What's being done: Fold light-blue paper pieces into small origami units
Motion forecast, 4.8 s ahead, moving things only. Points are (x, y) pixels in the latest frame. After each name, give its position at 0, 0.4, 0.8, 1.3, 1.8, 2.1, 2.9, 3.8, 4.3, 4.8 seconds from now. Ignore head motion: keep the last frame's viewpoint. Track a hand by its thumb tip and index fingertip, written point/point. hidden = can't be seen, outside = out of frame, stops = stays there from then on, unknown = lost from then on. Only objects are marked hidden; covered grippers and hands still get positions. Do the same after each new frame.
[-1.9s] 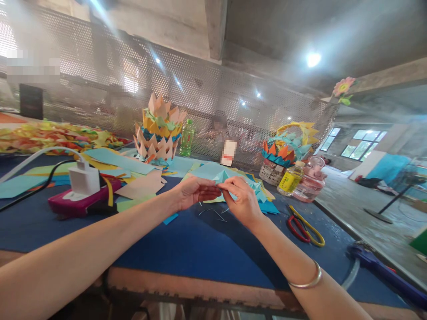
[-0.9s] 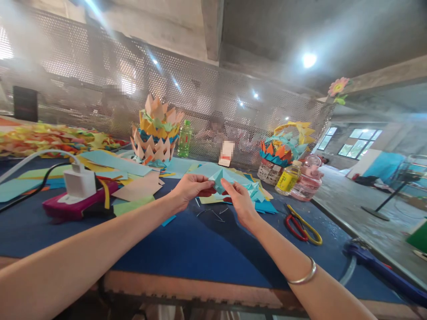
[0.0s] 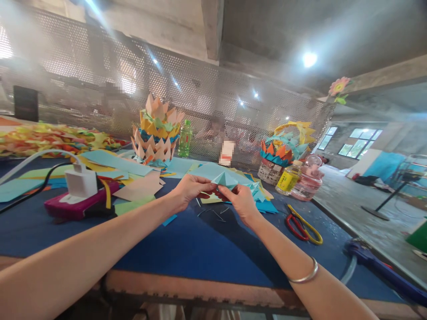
right hand: (219, 186)/(217, 189) (218, 186)/(217, 188) (219, 186)/(218, 188) (229, 194)/(226, 176) (222, 187)/(225, 177) (221, 187)/(227, 175) (221, 188)/(221, 186) (222, 187)/(220, 187) (224, 186)/(217, 184) (224, 189)/(215, 187)

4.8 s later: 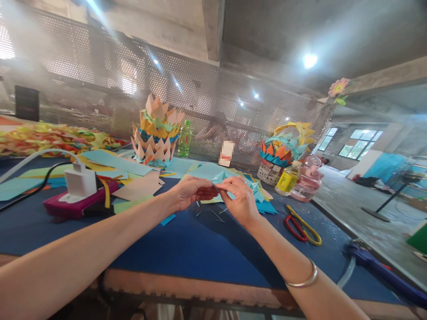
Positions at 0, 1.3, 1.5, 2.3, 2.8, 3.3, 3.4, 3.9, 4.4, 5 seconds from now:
right hand: (223, 189)/(214, 187) (216, 188)/(217, 189) (214, 191)/(216, 192) (221, 187)/(221, 184) stops

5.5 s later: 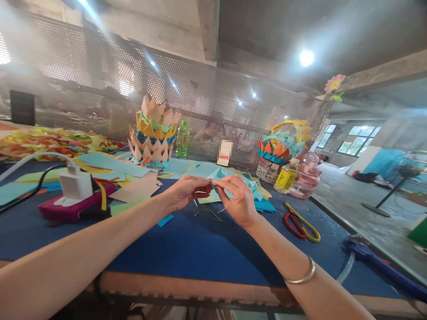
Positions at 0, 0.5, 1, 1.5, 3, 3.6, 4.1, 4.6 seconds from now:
light-blue folded origami unit: (218, 177) (218, 177) (218, 176) (217, 178) (215, 178) (213, 182) (216, 184) (218, 215)
left hand: (213, 181)/(212, 184) (214, 181)/(212, 185) (215, 179)/(213, 184) (214, 178)/(210, 184) (217, 188)/(214, 187) (213, 182)/(209, 182) (215, 189)/(211, 188) (212, 222)/(211, 225)
right hand: (220, 187)/(211, 182) (220, 188)/(212, 184) (218, 188)/(211, 186) (223, 178)/(224, 177) (221, 181)/(220, 186) (224, 179)/(219, 180) (220, 187)/(219, 186) (224, 227)/(223, 227)

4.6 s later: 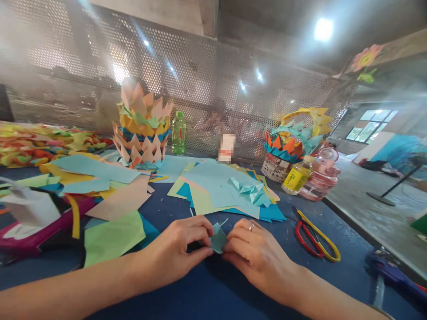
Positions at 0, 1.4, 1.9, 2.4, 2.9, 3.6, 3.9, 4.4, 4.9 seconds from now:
light-blue folded origami unit: (218, 238) (218, 248) (220, 246) (221, 249) (218, 248) (219, 250) (218, 254) (219, 260) (219, 260)
left hand: (211, 249)/(210, 255) (213, 251)/(217, 241) (210, 246)/(217, 241) (208, 248)/(213, 248) (209, 258)/(217, 239) (209, 250)/(210, 255) (208, 258)/(217, 243) (207, 255)/(212, 261) (208, 258)/(215, 256)
right hand: (226, 256)/(225, 255) (228, 251)/(224, 251) (231, 247)/(227, 247) (231, 247)/(226, 247) (231, 249)/(226, 250) (231, 255)/(225, 248) (230, 257)/(224, 238) (229, 265)/(223, 249) (227, 260)/(226, 253)

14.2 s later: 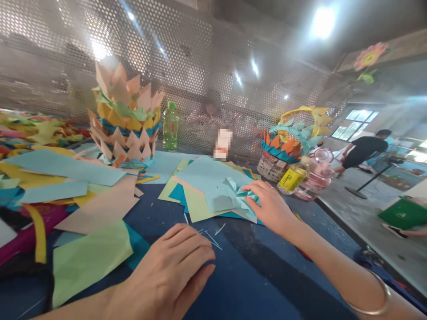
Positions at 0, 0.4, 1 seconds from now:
left hand: (209, 264)/(220, 262) (204, 257)/(210, 262) (196, 229)/(199, 233)
right hand: (247, 197)/(242, 193) (220, 206)/(219, 187) (219, 208)/(217, 187)

